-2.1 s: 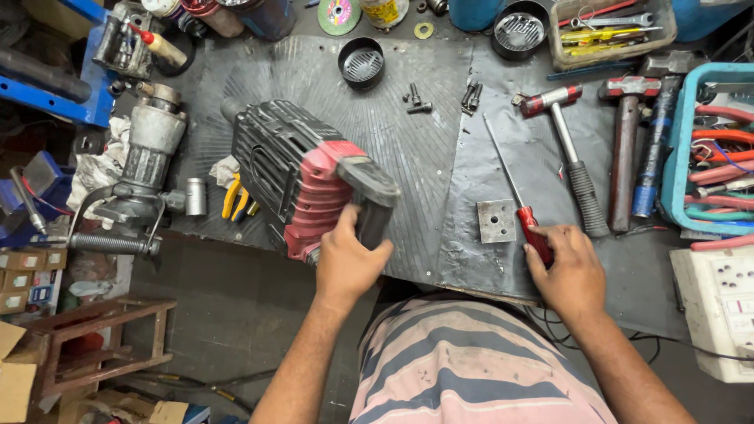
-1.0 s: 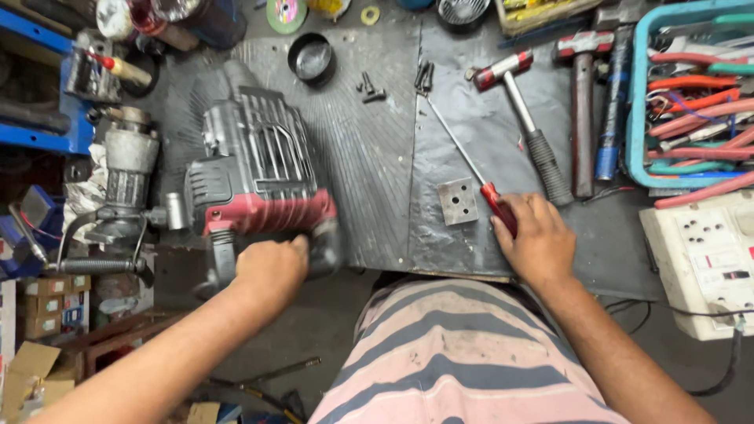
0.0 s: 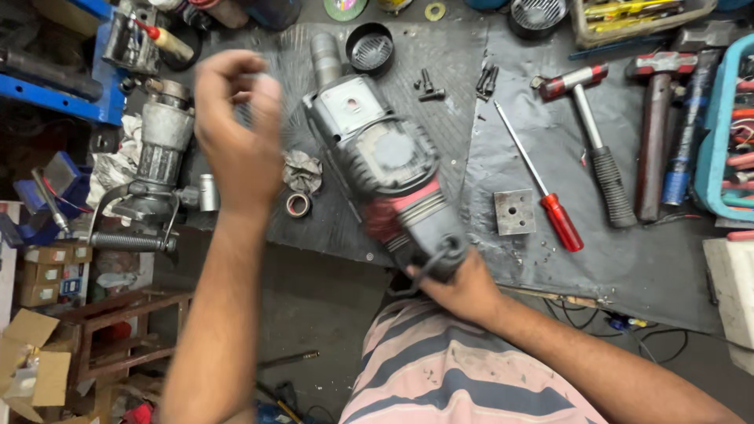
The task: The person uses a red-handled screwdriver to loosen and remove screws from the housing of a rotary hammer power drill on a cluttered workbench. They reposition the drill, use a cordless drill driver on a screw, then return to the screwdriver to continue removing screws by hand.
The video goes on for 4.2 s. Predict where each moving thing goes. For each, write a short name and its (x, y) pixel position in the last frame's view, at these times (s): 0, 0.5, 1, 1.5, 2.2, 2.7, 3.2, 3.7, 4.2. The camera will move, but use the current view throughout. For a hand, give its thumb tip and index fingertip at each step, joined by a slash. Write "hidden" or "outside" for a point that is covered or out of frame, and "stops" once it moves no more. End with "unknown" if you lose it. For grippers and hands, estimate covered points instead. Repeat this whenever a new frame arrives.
grey and red rotary hammer drill: (383, 159) (394, 159) (369, 181) (365, 188) (366, 180) stops
long red-handled screwdriver: (543, 188) (543, 188) (543, 188) (543, 188) (549, 189) (546, 186) (552, 181) (568, 177) (564, 174)
small screw: hidden hidden hidden hidden hidden hidden hidden (428, 216) (435, 230)
left hand: (274, 91)/(259, 74) (333, 83)/(331, 83) (303, 120)/(305, 126) (362, 83)/(366, 68) (483, 81)/(479, 80) (462, 86)/(460, 88) (473, 83)/(469, 79) (428, 220)/(428, 205) (428, 238)/(427, 224)
right hand: (417, 277)/(425, 244) (420, 268)/(425, 268) (459, 235)/(465, 231) (443, 248)/(451, 250) (554, 225)/(575, 216) (544, 225)/(565, 213) (556, 219)/(571, 204) (581, 216)/(588, 199) (580, 210)/(585, 194)

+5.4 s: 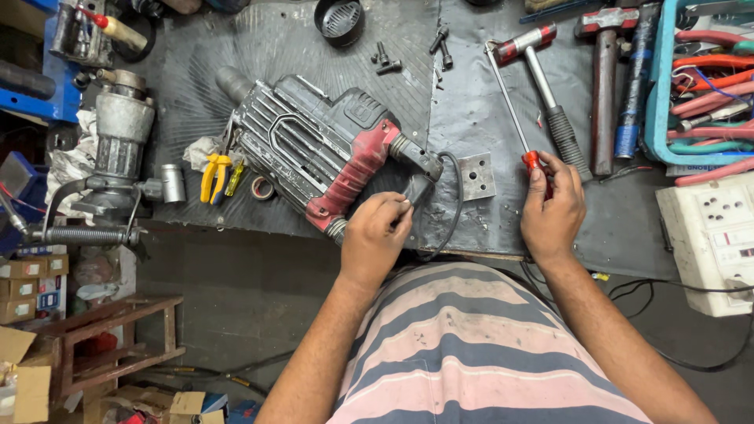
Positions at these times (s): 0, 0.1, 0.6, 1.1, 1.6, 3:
long red-handled screwdriver: (522, 137) (522, 136) (524, 137) (481, 199) (478, 196) (469, 211)
left hand: (408, 212)/(403, 206) (409, 210)/(403, 202) (414, 208)/(401, 197) (406, 166)/(404, 156) (432, 173)/(422, 139) (419, 218)/(422, 158)
right hand: (538, 171)/(543, 156) (537, 170)/(543, 156) (543, 170)/(546, 157) (508, 238)/(509, 214) (507, 231)/(506, 210) (493, 231)/(497, 256)

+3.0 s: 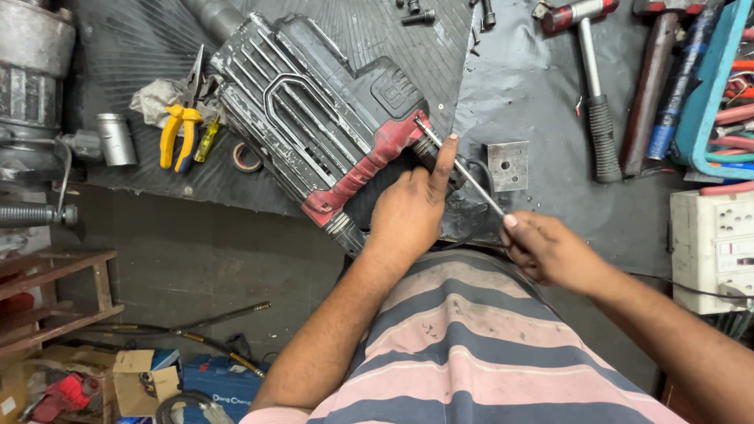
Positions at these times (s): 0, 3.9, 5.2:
grey and red rotary hammer drill: (330, 124) (308, 144) (322, 121)
long red-handled screwdriver: (489, 200) (582, 154) (582, 154)
green cordless drill driver: hidden (650, 264) (499, 230)
left hand: (429, 200)/(448, 138) (388, 294)/(417, 247) (436, 148)/(425, 164)
right hand: (508, 222)/(508, 246) (677, 373)/(703, 309) (510, 227)/(465, 221)

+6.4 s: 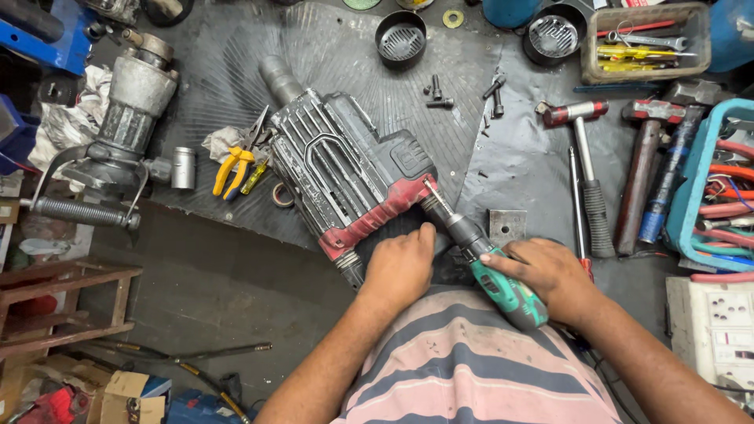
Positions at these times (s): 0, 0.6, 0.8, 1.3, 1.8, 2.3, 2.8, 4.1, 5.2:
green cordless drill driver: (509, 283) (507, 290) (506, 288) (560, 308) (554, 243) (554, 244) (554, 244) (570, 308) (546, 317)
small screw: (484, 133) (484, 133) (484, 133) (484, 133) hidden hidden hidden (439, 198) (437, 215)
left hand: (423, 258)/(424, 242) (436, 267)/(423, 240) (441, 249)/(423, 232) (442, 201)/(448, 194) (483, 117)/(480, 120) (513, 81)/(515, 78) (486, 105)/(488, 105) (435, 200)/(445, 206) (430, 213)/(443, 213)
right hand: (508, 283)/(481, 258) (505, 292)/(477, 272) (507, 290)/(477, 271) (561, 305)/(547, 283) (578, 266)/(545, 217) (570, 263)/(545, 212) (570, 261)/(545, 215) (575, 303)/(596, 284) (550, 312)/(548, 289)

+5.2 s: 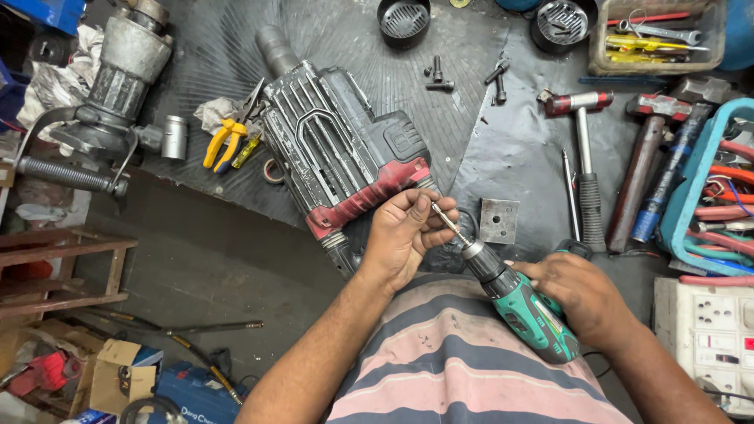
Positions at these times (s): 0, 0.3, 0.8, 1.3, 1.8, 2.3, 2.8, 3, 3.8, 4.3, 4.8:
green cordless drill driver: (530, 309) (518, 293) (504, 280) (505, 278) (502, 279) (497, 277) (497, 271) (496, 271) (593, 203) (586, 207) (586, 207)
small screw: (429, 200) (437, 183) (420, 169) (420, 168) (419, 167) (417, 168) (418, 169) (417, 169) hidden hidden hidden
small screw: hidden hidden hidden hidden hidden hidden hidden hidden (484, 121) (492, 113) (500, 106)
left hand: (421, 198)/(435, 199) (434, 200)/(449, 198) (435, 207)/(440, 207) (431, 208)/(439, 205) (429, 207)/(437, 202) (421, 253)/(416, 209) (416, 260)/(418, 215) (416, 259)/(417, 215) (423, 253)/(415, 216) stops
right hand: (534, 304)/(534, 281) (533, 288)/(508, 256) (520, 274)/(491, 241) (519, 272)/(491, 239) (518, 273)/(488, 240) (509, 269)/(480, 241) (509, 268)/(476, 236) (512, 265)/(475, 234) (635, 230)/(592, 173) (488, 129)/(492, 113) (506, 111)/(508, 105)

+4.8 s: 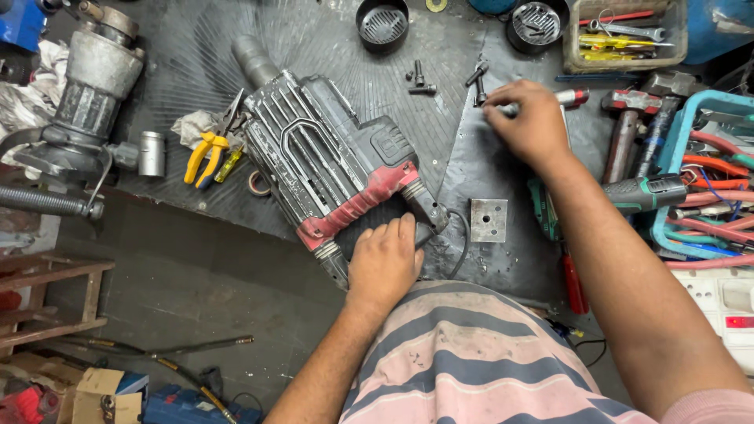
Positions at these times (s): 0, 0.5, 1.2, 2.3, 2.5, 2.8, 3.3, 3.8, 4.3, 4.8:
small screw: (482, 107) hidden hidden (448, 205) (449, 204) (466, 201) (438, 214) (434, 216) (437, 212) (438, 211)
left hand: (422, 255)/(410, 218) (424, 252)/(410, 216) (330, 249)/(338, 237) (358, 278)/(370, 266) (358, 279)/(370, 266) (357, 278)/(370, 266) (352, 280)/(363, 271) (350, 275)/(358, 269) (350, 270)/(360, 262) (351, 259)/(360, 251)
right hand: (487, 111)/(489, 106) (484, 108)/(482, 94) (490, 108)/(494, 105) (460, 209)/(463, 208) (462, 208)/(467, 208) (477, 200)/(475, 206) (444, 220)/(449, 222) (436, 223)/(445, 229) (441, 220)/(448, 224) (452, 222)/(456, 221)

